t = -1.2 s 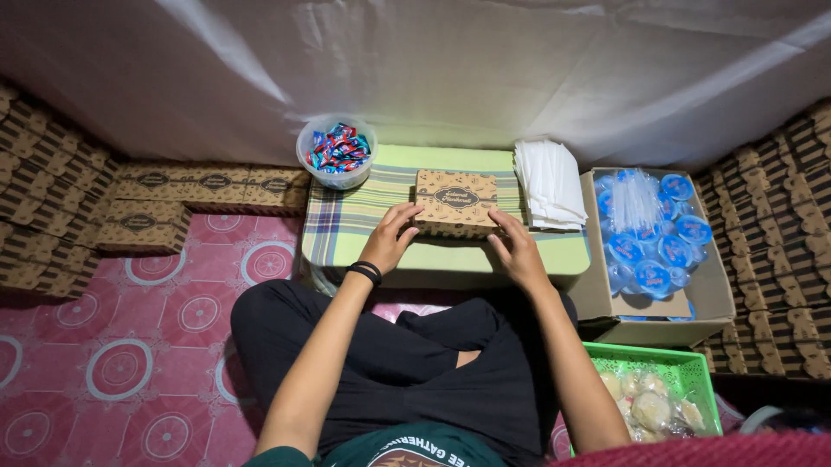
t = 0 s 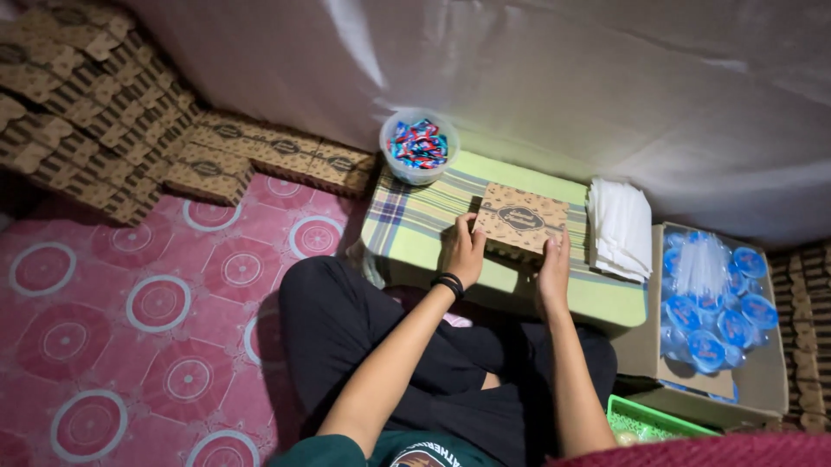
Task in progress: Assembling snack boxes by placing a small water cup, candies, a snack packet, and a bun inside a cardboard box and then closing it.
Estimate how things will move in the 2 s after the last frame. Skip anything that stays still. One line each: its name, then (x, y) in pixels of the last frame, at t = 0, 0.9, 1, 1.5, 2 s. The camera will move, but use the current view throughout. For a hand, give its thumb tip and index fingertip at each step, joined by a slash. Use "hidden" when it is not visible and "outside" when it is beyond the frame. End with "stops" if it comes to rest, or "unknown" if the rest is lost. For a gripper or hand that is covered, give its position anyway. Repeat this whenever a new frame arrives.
patterned brown cardboard snack box: (521, 221) (279, 193) (260, 188) (271, 200) (273, 193)
left hand: (481, 233)/(476, 221) (271, 213)/(256, 215) (252, 209)/(236, 213) (258, 210)/(263, 214) (259, 203)/(259, 213)
right hand: (551, 237)/(565, 224) (484, 242)/(491, 220) (514, 239)/(525, 219) (523, 248)/(532, 241) (526, 247)/(530, 240)

